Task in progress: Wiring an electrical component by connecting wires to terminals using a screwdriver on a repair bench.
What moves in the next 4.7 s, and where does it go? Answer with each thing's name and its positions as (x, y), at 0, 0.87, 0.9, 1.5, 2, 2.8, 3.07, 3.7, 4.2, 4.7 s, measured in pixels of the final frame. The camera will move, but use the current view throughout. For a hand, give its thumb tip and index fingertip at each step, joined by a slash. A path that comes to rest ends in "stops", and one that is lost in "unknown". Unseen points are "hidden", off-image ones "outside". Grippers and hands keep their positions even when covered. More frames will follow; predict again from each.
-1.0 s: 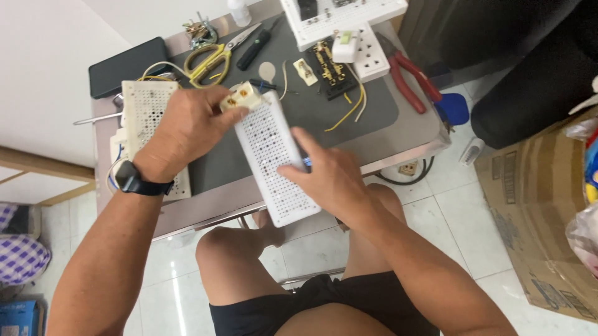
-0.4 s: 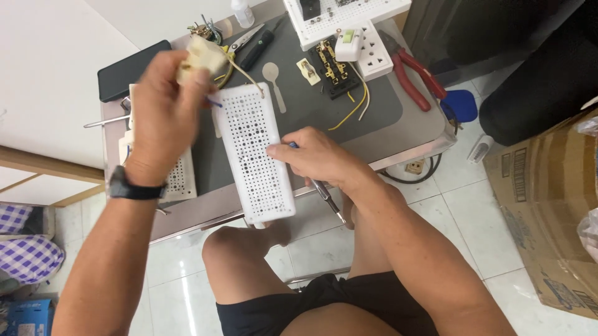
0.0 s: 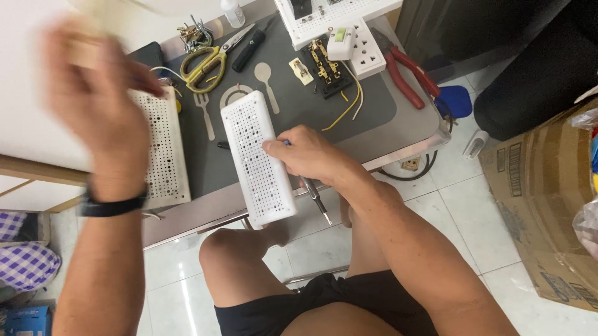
white perforated plastic board: (258, 159) (263, 166) (263, 165) (264, 165) (267, 146) (297, 71) (333, 56) (344, 66) stops
cream socket with blue and white wires: (84, 39) (381, 66) (380, 67) (381, 79) stops
blue-capped screwdriver: (309, 185) (333, 217) (334, 216) (365, 242) (346, 246) (346, 248) (346, 249) (354, 253) (342, 250) (345, 247)
small black screwdriver: (224, 146) (224, 146) (224, 146) (224, 146) (224, 146) (224, 146) (224, 146) (253, 113) (271, 92) (319, 100)
left hand: (109, 36)/(104, 38) (373, 80)/(381, 61) (371, 84)/(377, 65) (373, 92)/(376, 50) (309, 170)/(262, 129) (303, 74)/(277, 53) (350, 52)/(316, 38) (264, 135)/(273, 119) (262, 103)/(261, 110) (300, 87)/(305, 97)
right hand: (267, 145)/(284, 164) (304, 181)/(298, 174) (303, 181)/(298, 175) (330, 215)/(325, 217) (307, 222)/(311, 229) (309, 225)/(307, 229) (310, 227)/(309, 233) (318, 230)/(317, 235) (306, 227)/(305, 233) (311, 225)/(309, 234)

